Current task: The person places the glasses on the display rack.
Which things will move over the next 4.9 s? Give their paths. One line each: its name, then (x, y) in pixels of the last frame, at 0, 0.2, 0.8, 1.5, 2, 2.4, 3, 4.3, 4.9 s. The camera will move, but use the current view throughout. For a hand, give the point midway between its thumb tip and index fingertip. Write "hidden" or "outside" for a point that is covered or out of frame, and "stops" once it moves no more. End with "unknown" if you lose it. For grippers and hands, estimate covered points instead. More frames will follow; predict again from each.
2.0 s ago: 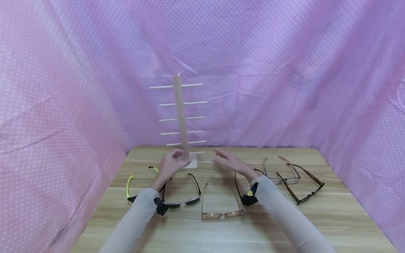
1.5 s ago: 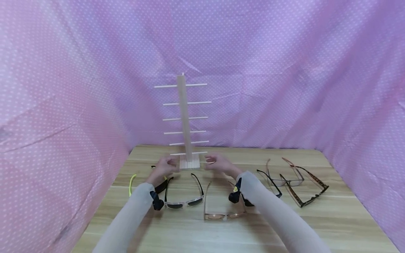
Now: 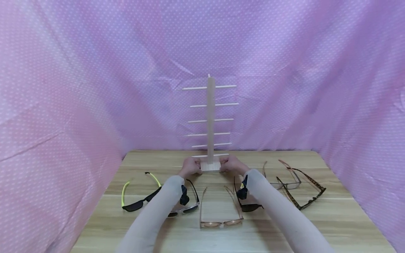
wooden glasses display rack: (211, 122) (219, 123) (241, 123) (250, 123) stops
left hand: (200, 171) (208, 171) (225, 171) (233, 169) (233, 169) (232, 169) (230, 166) (206, 220) (202, 221)
right hand: (222, 168) (230, 170) (243, 170) (251, 170) (250, 170) (251, 170) (251, 167) (237, 213) (236, 216)

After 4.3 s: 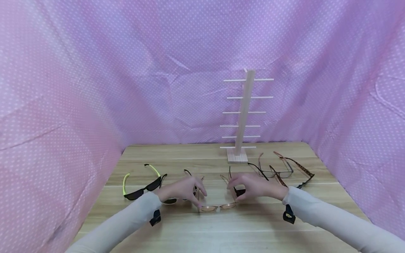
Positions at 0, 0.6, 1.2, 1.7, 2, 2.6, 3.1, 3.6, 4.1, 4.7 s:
peach translucent glasses: (218, 207) (217, 202) (216, 198) (215, 194) (214, 192) (213, 181) (213, 169) (223, 161) (238, 157) (243, 156)
left hand: (203, 205) (200, 205) (199, 201) (198, 196) (197, 192) (195, 180) (196, 166) (205, 159) (220, 154) (226, 153)
right hand: (231, 197) (231, 200) (231, 197) (229, 193) (229, 190) (227, 179) (229, 167) (240, 158) (254, 153) (260, 152)

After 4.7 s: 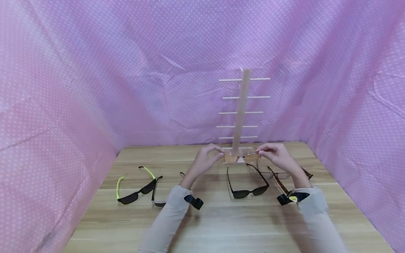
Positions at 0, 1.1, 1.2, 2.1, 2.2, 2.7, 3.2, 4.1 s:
peach translucent glasses: (240, 157) (240, 153) (240, 153) (238, 153) (238, 152) stops
left hand: (222, 155) (223, 151) (223, 151) (222, 149) stops
right hand: (257, 153) (255, 150) (255, 149) (253, 150) (252, 149) stops

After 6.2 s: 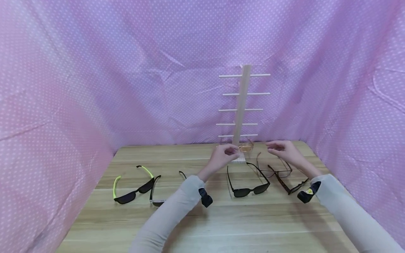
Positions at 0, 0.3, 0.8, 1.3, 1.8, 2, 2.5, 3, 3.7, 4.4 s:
thin brown-framed clear glasses: (275, 172) (275, 172) (275, 172) (275, 172) (275, 171) (275, 171) (275, 170) (275, 168) (279, 163) (281, 154)
left hand: (238, 153) (249, 160) (260, 167) (262, 168) (262, 168) (262, 169) (263, 171) (263, 171) (265, 163) (267, 154)
right hand: (268, 148) (274, 153) (283, 159) (287, 164) (289, 169) (288, 170) (289, 171) (289, 168) (292, 162) (297, 153)

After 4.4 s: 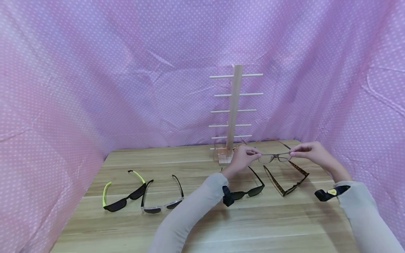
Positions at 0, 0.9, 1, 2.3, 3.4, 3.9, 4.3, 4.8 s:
thin brown-framed clear glasses: (275, 157) (267, 157) (264, 157) (236, 155) (238, 157) (236, 150) (235, 146) (234, 142)
left hand: (262, 156) (251, 158) (249, 158) (218, 153) (221, 155) (220, 148) (219, 144) (219, 138)
right hand: (292, 154) (284, 153) (282, 153) (255, 152) (256, 154) (252, 148) (250, 144) (249, 139)

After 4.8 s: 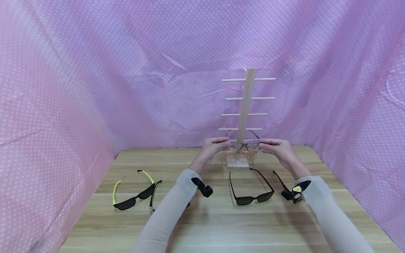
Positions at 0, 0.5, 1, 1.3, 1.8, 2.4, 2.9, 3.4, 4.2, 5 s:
left hand: (229, 141) (226, 139) (225, 140) (226, 140) (226, 141) (225, 141) (225, 141) (223, 141) (197, 151) (164, 178)
right hand: (259, 143) (257, 139) (256, 138) (256, 139) (257, 140) (257, 140) (258, 139) (259, 140) (233, 146) (197, 174)

